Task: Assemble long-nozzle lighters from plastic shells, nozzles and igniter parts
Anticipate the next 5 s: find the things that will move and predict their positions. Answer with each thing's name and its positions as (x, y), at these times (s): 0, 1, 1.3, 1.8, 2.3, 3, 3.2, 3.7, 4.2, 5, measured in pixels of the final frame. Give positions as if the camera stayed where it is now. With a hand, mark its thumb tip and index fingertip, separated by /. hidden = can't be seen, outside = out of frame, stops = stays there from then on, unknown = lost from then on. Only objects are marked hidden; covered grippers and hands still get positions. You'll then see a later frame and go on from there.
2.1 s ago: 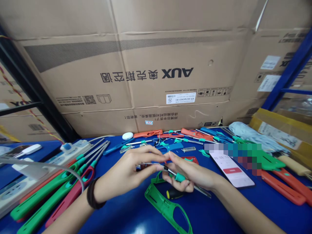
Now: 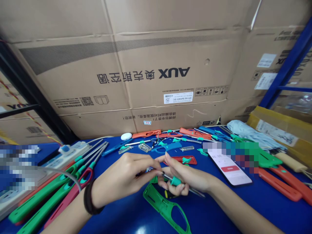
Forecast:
metal nozzle with teal collar and wires: (176, 181) (168, 169) (166, 167) (166, 167) (166, 163) (166, 162) (167, 163) (168, 161) (167, 157) (174, 160)
left hand: (159, 171)/(163, 175) (159, 170)/(163, 170) (158, 168)/(163, 166) (149, 167)/(154, 164) (146, 166)/(152, 163) (146, 159)/(147, 154) (147, 160)/(147, 155) (151, 159)/(155, 156) (144, 151)/(146, 150) (144, 160)/(150, 160)
right hand: (164, 151)/(159, 177) (167, 154)/(155, 156) (167, 160)/(157, 146) (158, 173)/(155, 163) (160, 168)/(155, 165) (161, 167)/(155, 163) (161, 168)/(154, 164) (162, 165)/(156, 162) (162, 160)/(157, 157) (167, 160)/(165, 160)

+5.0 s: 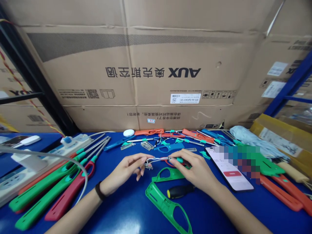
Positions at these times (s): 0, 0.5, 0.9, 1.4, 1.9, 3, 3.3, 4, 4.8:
metal nozzle with teal collar and wires: (179, 160) (183, 170) (195, 173) (216, 209) (210, 211) (211, 211) (212, 211) (210, 208) (207, 206)
left hand: (149, 158)/(154, 158) (156, 173)/(159, 168) (163, 179)/(165, 171) (157, 215)/(163, 189) (165, 222)/(165, 194) (164, 216)/(173, 200) stops
right hand: (173, 159)/(170, 160) (174, 175)/(174, 172) (185, 176)/(181, 176) (202, 212)/(198, 213) (197, 210)/(194, 213) (199, 211)/(195, 213) (197, 209)/(194, 207) (198, 205)/(198, 209) (194, 206)/(192, 207)

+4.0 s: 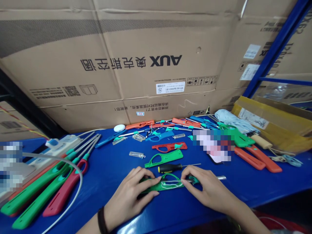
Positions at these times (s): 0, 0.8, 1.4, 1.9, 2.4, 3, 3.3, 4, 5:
left hand: (155, 192)/(163, 180) (155, 192)/(162, 179) (154, 192)/(167, 185) (155, 191)/(166, 184) (154, 190)/(166, 183) (154, 190)/(165, 183) (154, 190)/(165, 183) (155, 190)/(165, 183) (155, 193)/(159, 180)
right hand: (184, 180)/(184, 183) (181, 181)/(180, 182) (182, 184)/(179, 184) (192, 184)/(186, 177) (189, 182)/(184, 179) (190, 185)/(182, 183) (191, 186)/(181, 183) (196, 196)/(179, 184) (184, 166)/(176, 162)

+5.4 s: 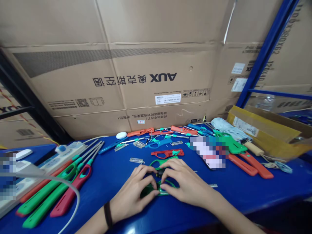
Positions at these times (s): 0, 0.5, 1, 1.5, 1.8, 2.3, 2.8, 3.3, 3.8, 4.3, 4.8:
clear plastic gas tank: (137, 161) (137, 161) (136, 166) (148, 188) (148, 189) (148, 189) (148, 189) (148, 190) (149, 191) (149, 190) (152, 192)
left hand: (156, 191)/(156, 191) (155, 185)/(156, 184) (140, 170)/(142, 166) (148, 192)/(153, 186) unknown
right hand: (163, 187)/(164, 185) (161, 191)/(161, 192) (161, 192)/(158, 193) (162, 188)/(162, 192) (162, 189)/(162, 192) (162, 189)/(162, 193) (162, 189)/(162, 192) (162, 190)/(161, 193) (164, 187)/(162, 192) (163, 188)/(162, 193) (165, 190)/(162, 197)

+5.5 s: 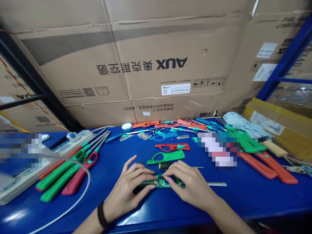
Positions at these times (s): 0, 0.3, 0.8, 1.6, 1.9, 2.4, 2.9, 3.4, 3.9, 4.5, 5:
left hand: (152, 184)/(157, 179) (153, 185)/(159, 178) (147, 201)/(160, 183) (137, 203)/(143, 173) (147, 187)/(154, 167) (147, 189)/(156, 174) (146, 187)/(155, 174) (145, 187)/(154, 174) (147, 188)/(155, 169) (160, 143)/(163, 141) (164, 189)/(165, 168)
right hand: (168, 178)/(165, 178) (168, 180)/(164, 181) (167, 182)/(164, 183) (164, 180)/(161, 178) (149, 185)/(147, 184) (152, 185)/(147, 186) (153, 183)/(148, 182) (151, 198)/(144, 183) (196, 150)/(186, 138) (183, 136)/(180, 136) (184, 145)/(184, 145)

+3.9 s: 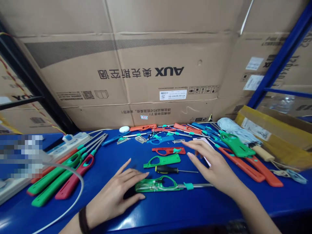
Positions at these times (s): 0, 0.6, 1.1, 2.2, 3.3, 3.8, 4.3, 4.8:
small teal trigger piece: (176, 150) (176, 150) (175, 148) (165, 181) (164, 184) stops
left hand: (142, 192)/(151, 172) (157, 147)/(160, 145) (159, 192)/(160, 171) (158, 188)/(162, 180) (158, 189)/(163, 190) (160, 190)/(162, 191) (159, 190)/(165, 187) (159, 190)/(167, 183)
right hand: (190, 154)/(181, 143) (179, 140)/(176, 140) (180, 149)/(179, 149) (175, 185)/(173, 189) (174, 185)/(170, 191) (174, 186)/(173, 191) (177, 188)/(169, 187) (174, 186)/(172, 188)

